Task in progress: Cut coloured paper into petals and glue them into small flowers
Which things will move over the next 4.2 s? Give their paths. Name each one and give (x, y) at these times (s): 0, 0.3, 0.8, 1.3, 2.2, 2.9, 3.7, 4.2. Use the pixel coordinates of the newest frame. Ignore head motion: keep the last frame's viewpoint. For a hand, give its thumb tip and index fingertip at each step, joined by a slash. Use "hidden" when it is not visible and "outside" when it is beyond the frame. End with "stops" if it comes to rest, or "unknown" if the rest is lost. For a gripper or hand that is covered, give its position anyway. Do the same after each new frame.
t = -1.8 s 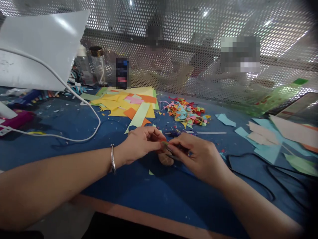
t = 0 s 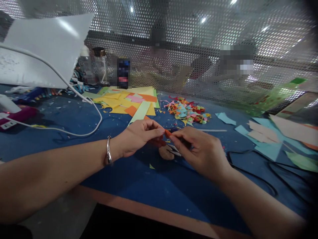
left hand: (167, 130)/(164, 134) (166, 130)/(165, 133) (171, 134)/(166, 133) (170, 136)/(167, 133) (169, 134)/(168, 132) (169, 134)/(167, 133) (170, 133)/(166, 133) (169, 137)/(167, 133)

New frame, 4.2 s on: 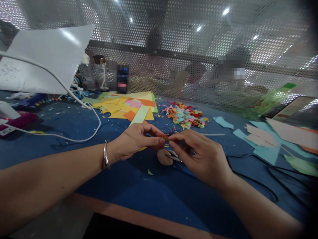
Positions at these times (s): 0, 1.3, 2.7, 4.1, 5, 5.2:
orange and green paper flower: (165, 138) (166, 147) (163, 150) (153, 120) (157, 131) (157, 131)
blue hot glue gun: (177, 132) (177, 132) (177, 132) (204, 123) (217, 113) (211, 117)
left hand: (167, 142)/(164, 139) (170, 144)/(168, 144) (163, 146)/(162, 146) (150, 121)/(145, 113) (156, 130)/(152, 122) (156, 131)/(152, 122)
right hand: (173, 144)/(169, 143) (175, 148)/(174, 153) (172, 153)/(171, 157) (197, 124)/(204, 132) (212, 117)/(208, 126) (201, 125)/(202, 134)

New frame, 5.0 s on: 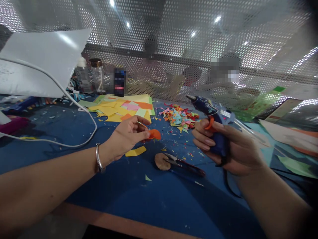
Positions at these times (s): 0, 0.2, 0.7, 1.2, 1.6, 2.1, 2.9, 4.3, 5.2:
orange and green paper flower: (155, 135) (154, 135) (152, 134) (153, 135) (153, 136) (153, 136) (153, 137) (156, 137) (164, 145)
blue hot glue gun: (213, 117) (207, 121) (196, 133) (192, 137) (191, 138) (191, 138) (191, 138) (187, 140) (178, 137)
left hand: (153, 135)/(149, 126) (153, 135)/(149, 126) (149, 134)/(149, 128) (150, 135)/(150, 131) (150, 136)/(150, 133) (150, 136)/(150, 133) (149, 137)/(150, 134) (150, 134)/(151, 132) (164, 151)/(160, 147)
right hand: (209, 121)/(204, 130) (198, 129)/(198, 138) (182, 143)/(187, 148) (181, 145)/(191, 153) (182, 146)/(193, 155) (182, 146)/(194, 155) (183, 146)/(196, 156) (185, 135)/(197, 144) (168, 148)/(167, 154)

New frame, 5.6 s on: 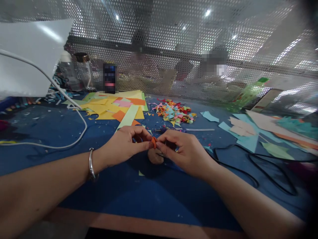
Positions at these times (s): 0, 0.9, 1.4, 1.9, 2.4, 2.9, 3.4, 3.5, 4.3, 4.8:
orange and green paper flower: (154, 142) (153, 142) (153, 141) (154, 143) (143, 141) (143, 139) (142, 138) (142, 138) (142, 138) hidden
yellow paper strip: (126, 150) (126, 150) (126, 150) (126, 150) (126, 150) (126, 150) (126, 150) (126, 150) (127, 149) (136, 143)
dark-handled scissors: (164, 156) (164, 156) (164, 156) (164, 156) (164, 156) (164, 156) (164, 156) (164, 156) (174, 159) (179, 162)
left hand: (156, 145)/(151, 143) (155, 149)/(151, 143) (154, 146)/(151, 138) (154, 138)/(148, 139) (148, 138)/(144, 140) (146, 137)/(143, 138) (138, 133)/(139, 133) (135, 138)/(135, 139) (128, 153)/(131, 148) (142, 148)/(135, 147)
right hand: (158, 143)/(158, 150) (157, 143)/(156, 148) (157, 144)/(157, 150) (157, 146)/(156, 150) (163, 144)/(165, 149) (168, 147)/(173, 154) (175, 154)/(178, 158) (176, 154)/(179, 158) (179, 155)/(180, 158) (181, 155)/(177, 155)

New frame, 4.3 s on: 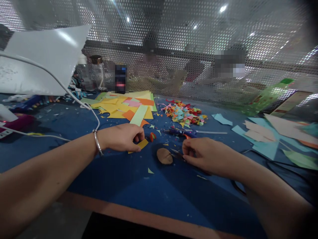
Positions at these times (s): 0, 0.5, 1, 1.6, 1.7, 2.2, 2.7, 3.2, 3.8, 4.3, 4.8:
yellow paper strip: (140, 145) (150, 139) (157, 139) (155, 132) (158, 134) (158, 134) (156, 130) (154, 127) (151, 125) stops
dark-handled scissors: (184, 159) (189, 161) (188, 155) (178, 141) (177, 142) (169, 145) (172, 137) (172, 137) (164, 134) stops
left hand: (138, 150)/(141, 145) (153, 145)/(146, 144) (163, 141)/(158, 138) (163, 135)/(159, 136) (166, 139)/(162, 140) (167, 134)/(158, 133) (165, 132)/(157, 133) (162, 130)/(160, 129) (160, 128)/(159, 128) (162, 129)/(160, 130) (163, 129)/(160, 130)
right hand: (189, 156)/(189, 159) (190, 156)/(186, 156) (186, 151)/(182, 149) (178, 140)/(188, 148) (176, 138)/(187, 148) (166, 140)/(169, 149) (162, 139)/(168, 148) (172, 129)/(169, 145) (166, 137)/(167, 147) (164, 137)/(170, 150) (164, 138)/(168, 150)

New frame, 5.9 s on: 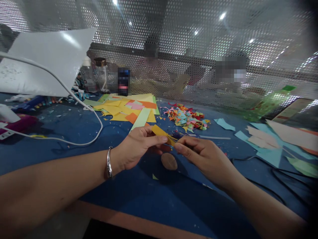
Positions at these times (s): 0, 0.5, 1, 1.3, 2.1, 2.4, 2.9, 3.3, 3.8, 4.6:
yellow paper strip: (162, 134) (163, 136) (163, 138) (163, 139) (165, 139) (167, 140) (168, 141) (168, 142) stops
left hand: (171, 139)/(170, 138) (173, 142)/(171, 143) (174, 145)/(172, 146) (175, 146)/(171, 147) (172, 141)/(169, 144) (175, 143)/(169, 147) (175, 143)/(169, 147) (174, 143)/(169, 149) (174, 144)/(170, 150) (176, 148)/(171, 154)

